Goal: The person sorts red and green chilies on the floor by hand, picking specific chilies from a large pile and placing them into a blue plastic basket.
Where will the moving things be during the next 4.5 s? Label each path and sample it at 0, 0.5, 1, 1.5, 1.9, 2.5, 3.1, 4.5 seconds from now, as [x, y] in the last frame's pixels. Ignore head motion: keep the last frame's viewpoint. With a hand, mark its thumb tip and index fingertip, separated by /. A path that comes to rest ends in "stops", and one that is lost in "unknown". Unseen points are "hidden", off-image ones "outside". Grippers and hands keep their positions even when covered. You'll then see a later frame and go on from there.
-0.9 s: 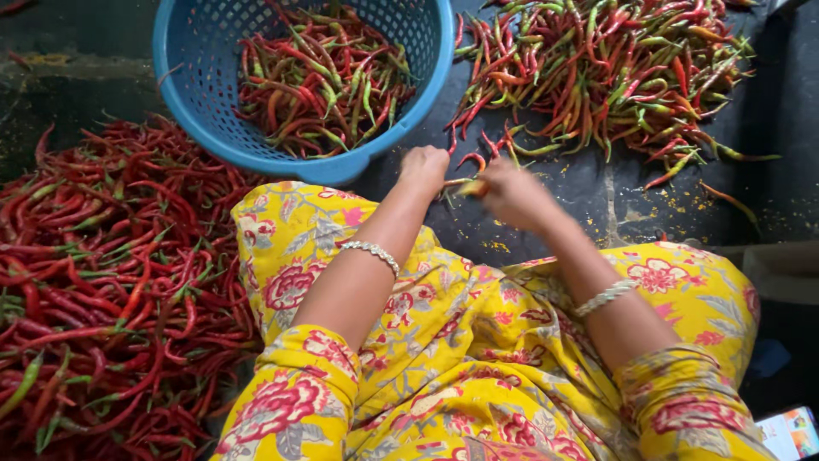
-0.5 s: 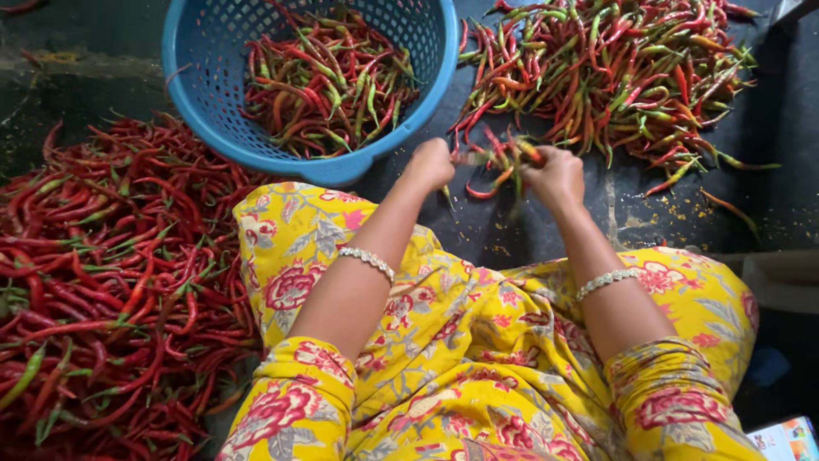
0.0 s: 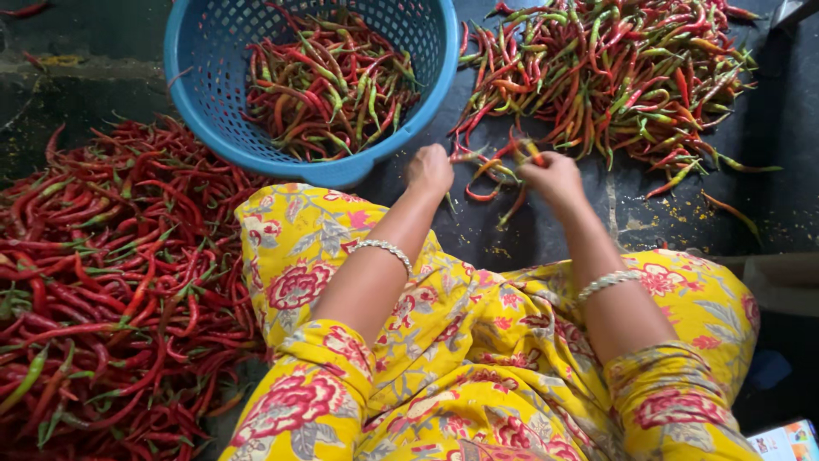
bunch of orange and green chilies: [532, 155] [523, 179] [563, 140] [543, 147] [565, 166] [546, 136] [537, 127] hidden
small bunch of red and green chilies: hidden [486, 182] [504, 194] [475, 173] [504, 196] [501, 161] [463, 119] hidden
left hand: [444, 165]/[440, 163] [469, 140]/[455, 144] [490, 192]/[492, 190] [479, 164]/[469, 157] [485, 201]/[491, 197] [492, 172]/[496, 154] [458, 136]/[460, 131] [449, 70]/[439, 31]
right hand: [522, 168]/[525, 166] [511, 196]/[539, 196] [551, 149]/[547, 143] [534, 164]/[535, 150] [556, 187]/[556, 163] [542, 147]/[549, 132] [526, 135]/[527, 138] outside

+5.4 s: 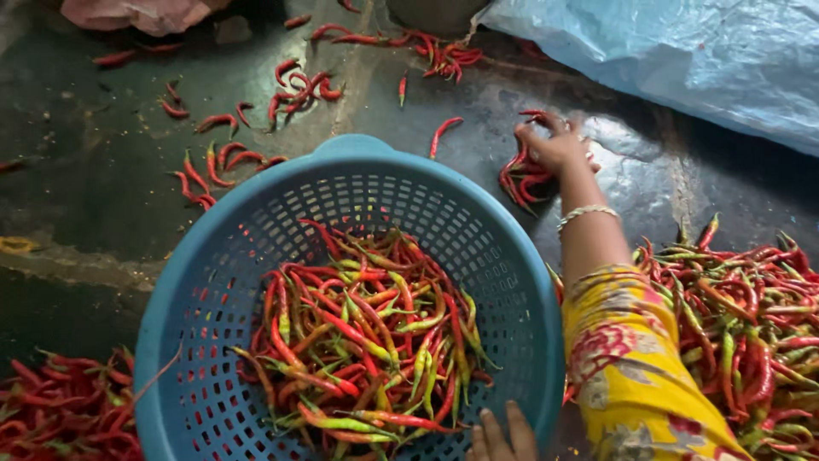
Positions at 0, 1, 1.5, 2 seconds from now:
handful of red chilies: [527, 164] [503, 136] [553, 95] hidden
left hand: [513, 413]/[506, 398] [498, 407]/[493, 382] [566, 407]/[524, 381] [623, 435]/[588, 375]
right hand: [517, 134]/[545, 115] [485, 153]/[492, 144] [539, 125]/[535, 121] outside/[120, 437]

